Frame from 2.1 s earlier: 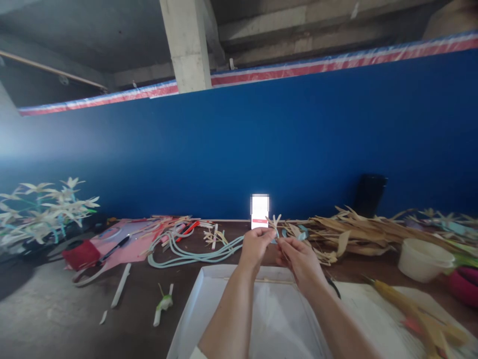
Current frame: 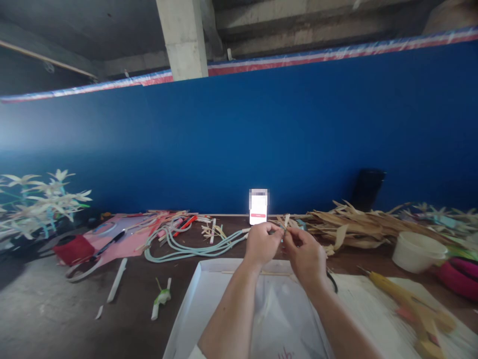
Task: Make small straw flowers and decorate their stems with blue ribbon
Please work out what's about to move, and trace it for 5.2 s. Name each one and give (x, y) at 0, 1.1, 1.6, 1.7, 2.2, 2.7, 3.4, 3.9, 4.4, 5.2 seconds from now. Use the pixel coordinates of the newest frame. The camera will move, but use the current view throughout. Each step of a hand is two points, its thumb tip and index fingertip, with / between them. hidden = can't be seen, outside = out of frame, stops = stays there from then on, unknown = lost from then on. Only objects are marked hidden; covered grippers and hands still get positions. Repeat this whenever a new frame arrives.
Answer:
small straw flower on a thin stem: (285, 225) (277, 221) (275, 223) (270, 226) (265, 235) (266, 235) (269, 234) (270, 233) stops
light blue ribbon strip: hidden (276, 235) (276, 235) (273, 237) (267, 243) (269, 241) (270, 241) stops
left hand: (281, 230)/(284, 234) (274, 224)/(275, 227) (273, 225)/(274, 231) (271, 226)/(271, 233) (265, 234)/(266, 242) (267, 237)/(268, 242) (268, 237)/(270, 241) (270, 241)/(273, 244) (270, 239)/(271, 239) (271, 240)/(272, 239)
right hand: (287, 233)/(284, 230) (290, 229)/(286, 225) (284, 231)/(278, 232) (283, 232)/(278, 233) (280, 237)/(277, 241) (274, 240)/(271, 244) (274, 242)/(272, 245) (276, 241)/(274, 244) (275, 241)/(273, 236) (275, 241)/(272, 235)

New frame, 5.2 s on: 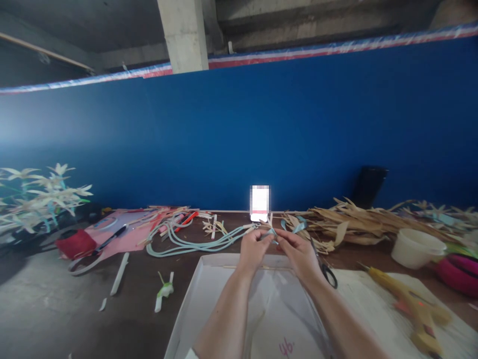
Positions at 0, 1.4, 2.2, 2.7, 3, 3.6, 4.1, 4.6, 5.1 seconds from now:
small straw flower on a thin stem: (270, 225) (271, 223) (271, 221) (271, 221) (269, 220) (268, 226) (274, 239) (279, 234) (280, 234)
light blue ribbon strip: (274, 235) (273, 232) (273, 231) (272, 229) (268, 227) (267, 231) (271, 244) (277, 243) (277, 243)
left hand: (273, 235)/(274, 235) (272, 233)/(275, 232) (273, 232)/(277, 230) (276, 231)/(276, 231) (272, 227)/(272, 229) (271, 232)/(269, 234) (279, 246)/(272, 252) (273, 239)/(273, 243) (272, 237)/(272, 242)
right hand: (277, 236)/(274, 230) (278, 234)/(276, 234) (279, 234)/(278, 235) (280, 235)/(279, 235) (276, 235)/(274, 232) (283, 231)/(275, 232) (277, 240)/(275, 245) (281, 238)/(280, 243) (282, 236)/(279, 241)

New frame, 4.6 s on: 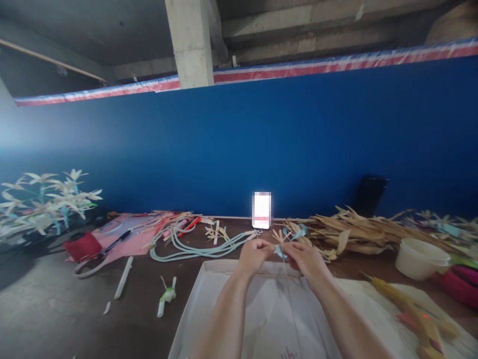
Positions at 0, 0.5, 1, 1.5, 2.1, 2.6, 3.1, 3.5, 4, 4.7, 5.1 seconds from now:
left hand: (275, 246)/(274, 250) (274, 244)/(273, 249) (274, 245)/(273, 250) (271, 243)/(267, 248) (272, 243)/(269, 248) (272, 240)/(269, 245) (272, 240)/(269, 244) (273, 240)/(271, 245) (271, 241)/(268, 245) stops
right hand: (283, 245)/(281, 251) (284, 243)/(280, 248) (283, 243)/(280, 247) (286, 241)/(284, 250) (286, 240)/(284, 246) (286, 237)/(285, 242) (284, 237)/(285, 242) (283, 238)/(281, 239) (284, 238)/(282, 240) (284, 236)/(287, 242) (284, 238)/(281, 243)

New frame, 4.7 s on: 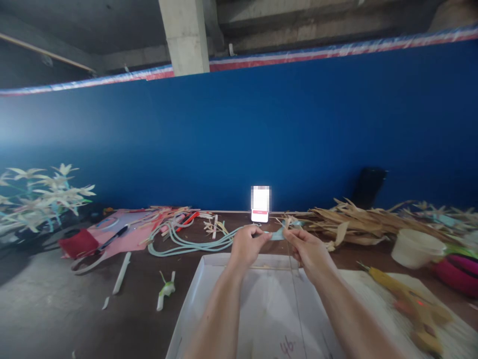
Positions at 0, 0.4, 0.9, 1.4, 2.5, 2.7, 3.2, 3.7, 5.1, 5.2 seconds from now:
left hand: (271, 234)/(266, 239) (270, 233)/(266, 237) (270, 232)/(265, 236) (270, 233)/(265, 237) (271, 235)/(267, 239) (270, 234)/(266, 238) (270, 234)/(267, 239) (271, 236)/(267, 242) (278, 233)/(281, 230) (278, 233)/(283, 235)
right hand: (284, 229)/(286, 234) (283, 231)/(281, 236) (283, 231)/(282, 244) (284, 231)/(283, 240) (286, 229)/(288, 238) (286, 229)/(289, 238) (285, 230)/(290, 239) (283, 230)/(287, 240) (283, 231)/(285, 238) unknown

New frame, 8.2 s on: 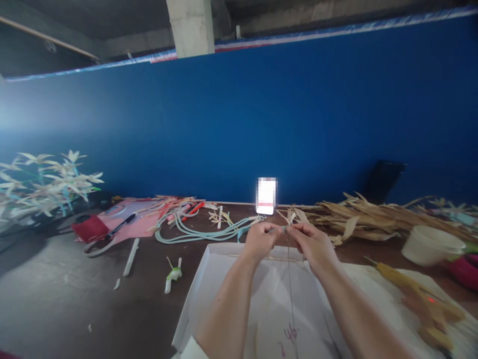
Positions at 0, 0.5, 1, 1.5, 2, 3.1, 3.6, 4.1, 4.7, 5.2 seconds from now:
left hand: (282, 229)/(282, 233) (279, 229)/(280, 233) (282, 229)/(283, 233) (287, 232)/(284, 235) (290, 236)/(286, 240) (284, 229)/(283, 236) (284, 232)/(283, 238) (290, 237)/(285, 239) stops

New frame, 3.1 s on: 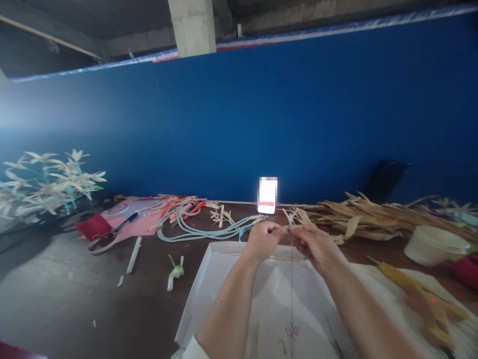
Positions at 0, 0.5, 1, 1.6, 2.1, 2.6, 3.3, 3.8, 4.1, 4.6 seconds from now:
left hand: (286, 228)/(285, 235) (285, 231)/(285, 237) (292, 236)/(287, 238) (288, 232)/(280, 236) (290, 234)/(284, 238) (288, 235)/(285, 237) (286, 234)/(285, 241) (292, 238)/(286, 241) (287, 235)/(288, 239) (293, 238)/(288, 245)

